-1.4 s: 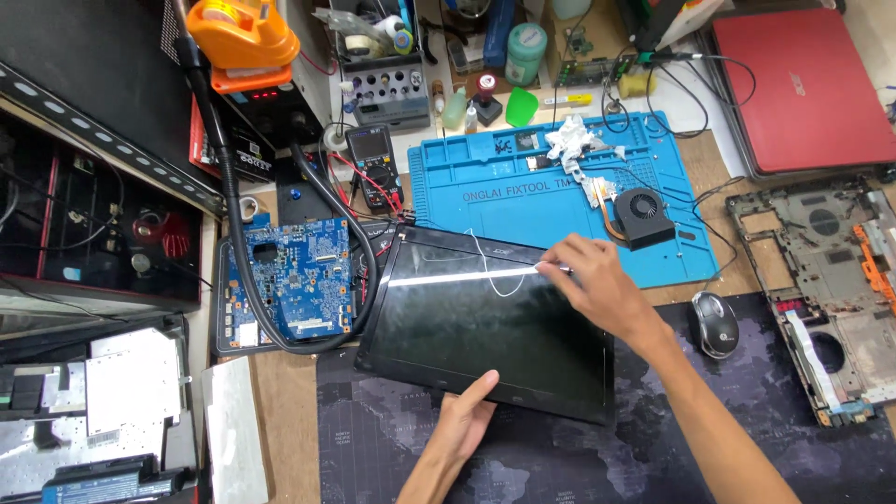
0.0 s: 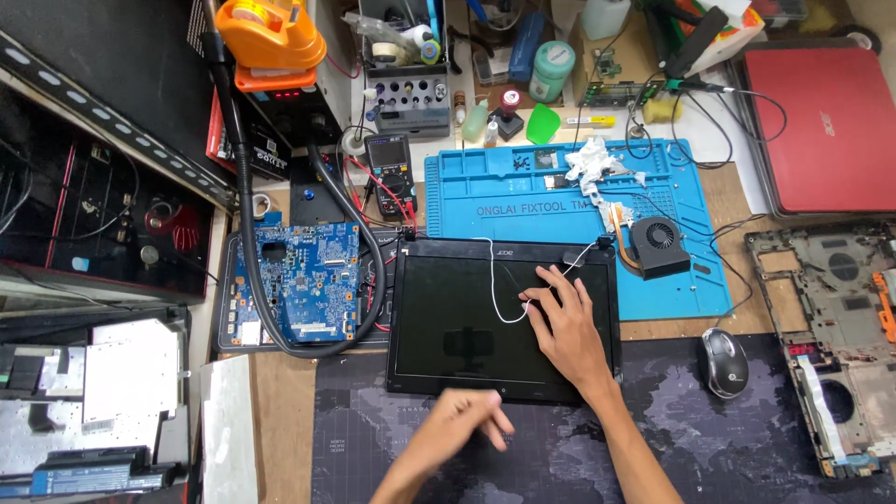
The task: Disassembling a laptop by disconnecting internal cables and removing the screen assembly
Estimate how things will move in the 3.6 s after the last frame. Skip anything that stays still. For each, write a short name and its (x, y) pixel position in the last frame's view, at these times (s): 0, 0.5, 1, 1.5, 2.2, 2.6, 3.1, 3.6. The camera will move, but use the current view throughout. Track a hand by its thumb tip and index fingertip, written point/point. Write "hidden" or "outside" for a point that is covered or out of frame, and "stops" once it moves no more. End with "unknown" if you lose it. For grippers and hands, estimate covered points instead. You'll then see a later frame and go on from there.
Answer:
black laptop screen assembly: (501, 321) (503, 322) (505, 320) (505, 320) (505, 320) (505, 320) (510, 322) (599, 369)
left hand: (500, 393)/(514, 429) (457, 275)/(463, 254) (465, 280)/(466, 249) (466, 280)/(466, 250) (461, 282)/(460, 257) (465, 280)/(466, 250) (438, 311)/(432, 284) (445, 283)/(459, 269)
right hand: (529, 309)/(523, 299) (523, 307)/(522, 296) (514, 327)/(519, 282) (430, 235)/(425, 204) (381, 197)/(369, 158) (566, 344)/(600, 317) (626, 336)/(624, 323) (746, 429)/(742, 412)

